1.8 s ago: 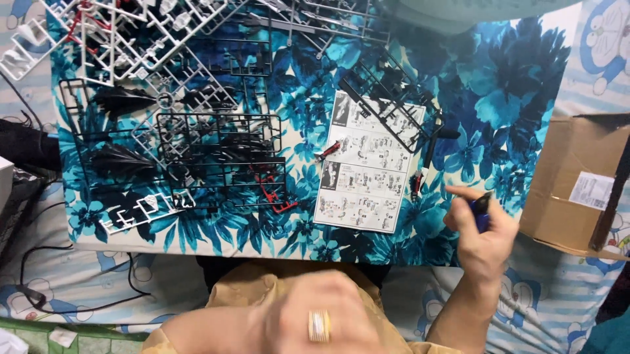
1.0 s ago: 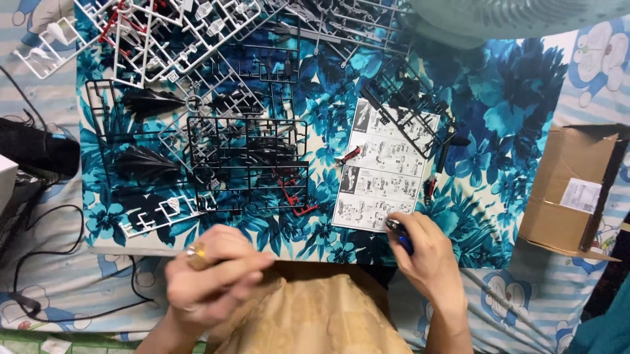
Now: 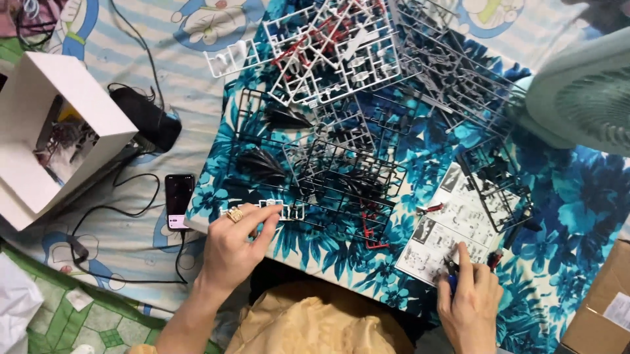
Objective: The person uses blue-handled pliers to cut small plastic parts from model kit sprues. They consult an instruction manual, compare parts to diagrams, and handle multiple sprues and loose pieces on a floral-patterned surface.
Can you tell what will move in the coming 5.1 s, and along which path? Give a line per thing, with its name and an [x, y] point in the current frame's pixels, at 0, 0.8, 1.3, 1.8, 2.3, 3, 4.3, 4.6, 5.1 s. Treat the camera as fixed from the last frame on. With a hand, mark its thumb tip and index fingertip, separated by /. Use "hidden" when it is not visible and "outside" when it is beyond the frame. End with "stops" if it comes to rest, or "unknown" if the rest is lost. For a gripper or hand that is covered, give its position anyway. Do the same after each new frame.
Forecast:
small grey sprue: [330, 148] [330, 148] [330, 148] [330, 148] [334, 144] [294, 132] [380, 261] [359, 272] [351, 274]
large black sprue: [352, 187] [352, 187] [352, 187] [352, 187] [360, 199] [357, 207] [346, 172] stops
left hand: [277, 217]/[280, 206] [256, 205]/[261, 196] [237, 221]/[229, 200] [277, 197]/[288, 178] [300, 177]/[307, 155] [238, 126]/[260, 129] [354, 231]/[355, 246] [330, 241]/[326, 267] [319, 257]/[326, 263]
right hand: [444, 279]/[462, 245] [436, 272]/[459, 244] [403, 262]/[423, 234] [346, 239]/[350, 215] [377, 257]/[387, 239] [376, 249]/[382, 247] [427, 274]/[418, 260] [417, 265]/[408, 252] [389, 287]/[385, 273]

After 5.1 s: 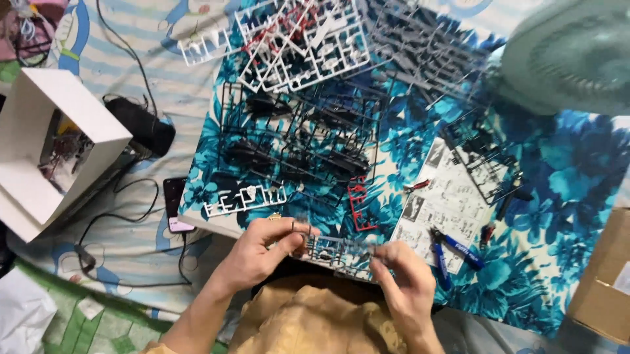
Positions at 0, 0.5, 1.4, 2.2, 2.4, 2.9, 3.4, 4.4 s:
small grey sprue: [335, 251] [359, 256] [303, 271] [331, 240] [325, 244] [320, 236] [305, 233] [305, 233]
large grey sprue: [423, 49] [423, 49] [423, 49] [423, 49] [423, 49] [423, 49] [429, 50] [424, 31]
large white sprue: [305, 44] [305, 44] [305, 44] [305, 44] [305, 44] [305, 44] [305, 36] [311, 6]
left hand: [300, 235]/[311, 243] [291, 268]/[324, 206] [334, 253]/[338, 244] [329, 233]/[333, 221] [327, 230]/[331, 220] [328, 225]/[324, 213] [296, 73]/outside [307, 50]/outside
right hand: [373, 262]/[370, 249] [380, 289]/[375, 289] [366, 249]/[361, 242] [347, 222]/[364, 193] [357, 221]/[369, 194] [383, 181]/[382, 168] [368, 11]/outside [487, 33]/[482, 19]

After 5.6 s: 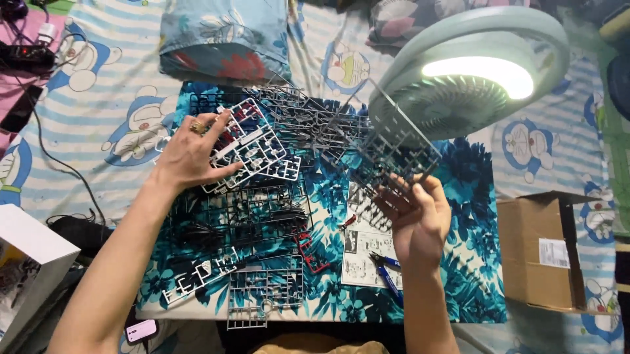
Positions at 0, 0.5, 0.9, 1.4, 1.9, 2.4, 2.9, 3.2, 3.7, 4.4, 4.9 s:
blue-handled pliers: [388, 273] [388, 273] [388, 273] [388, 273] [388, 273] [393, 266] [425, 277] [447, 270] [433, 260] [435, 239] [433, 232]
large grey sprue: [384, 157] [383, 188] [396, 243] [421, 297] [368, 268] [283, 239] [277, 237] [277, 238] [281, 242] [286, 251] [293, 252]
left hand: [240, 168]/[231, 114] [252, 158]/[241, 124] [281, 215]/[285, 207] [383, 305]/[389, 286] [355, 289]/[361, 281] [292, 272]/[291, 262] [286, 267]/[286, 260] [285, 268]/[283, 258] [287, 271]/[286, 261] [287, 275]/[287, 264] [290, 275]/[291, 266]
right hand: [418, 187]/[415, 179] [424, 219]/[424, 212] [444, 230]/[435, 228] [444, 253]/[432, 251] [403, 258]/[409, 240] [385, 277]/[400, 250] [422, 283]/[426, 262] [434, 266]/[443, 259] [421, 260]/[431, 247] [423, 236]/[432, 224] [420, 230]/[430, 218]

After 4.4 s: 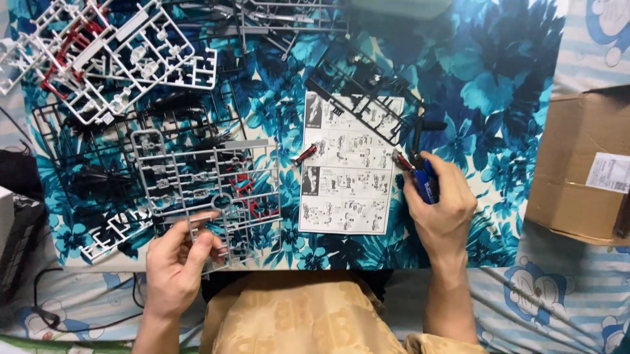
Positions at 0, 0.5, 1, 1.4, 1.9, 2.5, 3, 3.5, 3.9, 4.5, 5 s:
blue-handled pliers: [423, 179] [419, 172] [408, 200] [382, 220] [414, 228] [413, 230] [421, 235] [402, 242] [411, 246] [408, 228] [411, 220]
large grey sprue: [209, 200] [224, 199] [233, 194] [222, 188] [211, 202] [210, 204] [217, 205] [296, 219] [328, 269] [321, 227] [329, 226]
left hand: [208, 234]/[216, 215] [216, 231]/[225, 215] [223, 221]/[232, 207] [215, 221]/[223, 208] [206, 236]/[215, 219] [206, 240]/[214, 222] [214, 241]/[222, 224] [278, 248]/[290, 230] [284, 262]/[298, 253] [250, 258]/[244, 223] [255, 242]/[258, 207]
right hand: [408, 172]/[424, 155] [405, 162]/[422, 146] [395, 184]/[406, 171] [373, 206]/[383, 187] [397, 215]/[413, 194] [400, 222]/[412, 204] [405, 223]/[415, 209] [377, 234]/[385, 221] [433, 268]/[380, 227] [388, 234]/[377, 212] [393, 224]/[380, 205]

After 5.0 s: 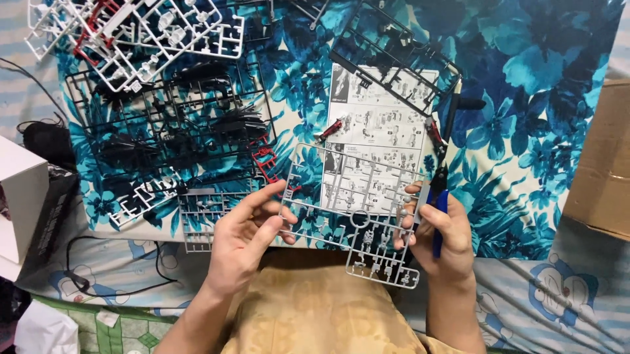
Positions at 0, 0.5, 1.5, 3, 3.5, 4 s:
blue-handled pliers: [439, 206] [441, 202] [441, 198] [421, 219] [467, 172] [467, 165]
large grey sprue: [354, 206] [354, 205] [351, 204] [283, 193] [229, 184] [229, 171]
left hand: [279, 218]/[283, 183] [277, 216]/[282, 184] [275, 215]/[281, 186] [325, 256]/[327, 259] [297, 236]/[299, 235] [295, 227]/[298, 227]
right hand: [422, 208]/[408, 189] [426, 202]/[410, 185] [425, 201]/[411, 185] [402, 223]/[395, 210] [451, 158]/[466, 147] [442, 151]/[461, 138]

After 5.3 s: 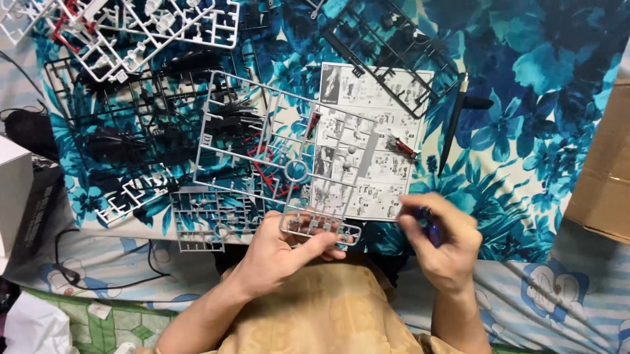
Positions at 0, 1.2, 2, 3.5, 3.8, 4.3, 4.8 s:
blue-handled pliers: [429, 225] [383, 244] [380, 262] hidden hidden hidden hidden
large grey sprue: [290, 155] [288, 172] [327, 140] [334, 148] [329, 153] [326, 153] [326, 158]
left hand: [335, 237]/[338, 244] [317, 250]/[326, 251] [326, 260]/[320, 247] [336, 272]/[324, 247] [337, 273]/[322, 252] [340, 272]/[322, 255] [343, 280]/[337, 266]
right hand: [404, 214]/[404, 202] [357, 253]/[357, 247] [364, 268]/[358, 243] [339, 276]/[335, 234] [344, 279]/[334, 237] [345, 276]/[340, 242] [340, 279]/[341, 257]

